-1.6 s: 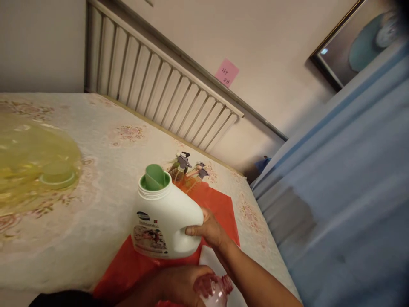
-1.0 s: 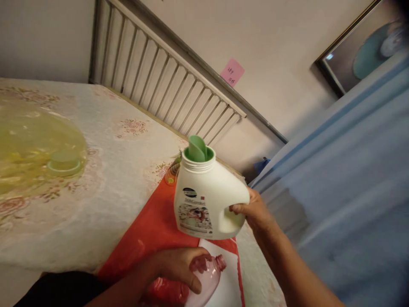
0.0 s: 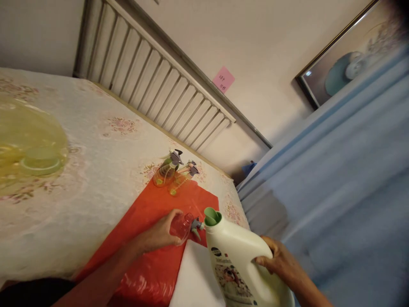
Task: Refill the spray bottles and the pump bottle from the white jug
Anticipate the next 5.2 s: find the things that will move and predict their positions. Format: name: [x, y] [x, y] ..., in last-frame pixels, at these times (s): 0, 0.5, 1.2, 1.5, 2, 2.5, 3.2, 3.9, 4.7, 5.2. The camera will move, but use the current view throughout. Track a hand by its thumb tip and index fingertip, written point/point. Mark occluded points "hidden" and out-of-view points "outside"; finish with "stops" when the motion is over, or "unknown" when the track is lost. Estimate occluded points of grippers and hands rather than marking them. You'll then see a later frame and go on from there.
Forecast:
white jug with green spout: [245, 266] [238, 273] [237, 270] [238, 270] [238, 270] [239, 269] [239, 269] [239, 268] [238, 264] [238, 262]
right hand: [252, 258]/[253, 254] [250, 270]/[241, 245] [249, 258]/[237, 238] [248, 256]/[238, 236] [248, 254]/[238, 235] stops

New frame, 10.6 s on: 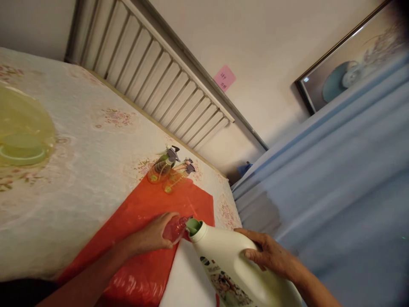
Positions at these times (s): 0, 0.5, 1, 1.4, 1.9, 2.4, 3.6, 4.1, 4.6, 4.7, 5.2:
white jug with green spout: [236, 265] [236, 266] [230, 269] [227, 263] [224, 227] [192, 194] [164, 199] stops
clear pink spray bottle: [174, 229] [174, 229] [174, 229] [174, 228] [175, 231] [179, 248] stops
gray and green spray trigger head: hidden hidden hidden hidden [191, 224] [191, 224] [189, 225] [233, 204] [235, 218] [229, 222] [201, 236]
left hand: [174, 241]/[181, 215] [175, 241]/[181, 216] [175, 240]/[181, 217] [175, 239]/[181, 217] [175, 244]/[182, 219] [175, 268]/[188, 230] [171, 262]/[186, 227] stops
right hand: [243, 251]/[231, 235] [243, 251]/[231, 234] [240, 259]/[229, 237] [239, 258]/[233, 248] [241, 227]/[240, 218] [211, 202]/[211, 191] [196, 228]/[193, 225] [227, 206]/[224, 201] [220, 215]/[221, 207] [213, 220]/[215, 212] [191, 239]/[191, 231]

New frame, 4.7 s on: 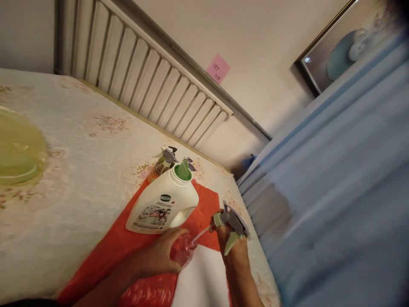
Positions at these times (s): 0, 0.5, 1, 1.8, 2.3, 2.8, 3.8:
gray and green spray trigger head: [233, 223] [205, 239] [200, 242] [199, 236] [200, 235] stops
right hand: [216, 222]/[218, 213] [194, 244]/[194, 235] [189, 248]/[194, 239] [192, 250]/[192, 228] [190, 249]/[191, 232] [188, 248]/[191, 236] [178, 263]/[186, 240]

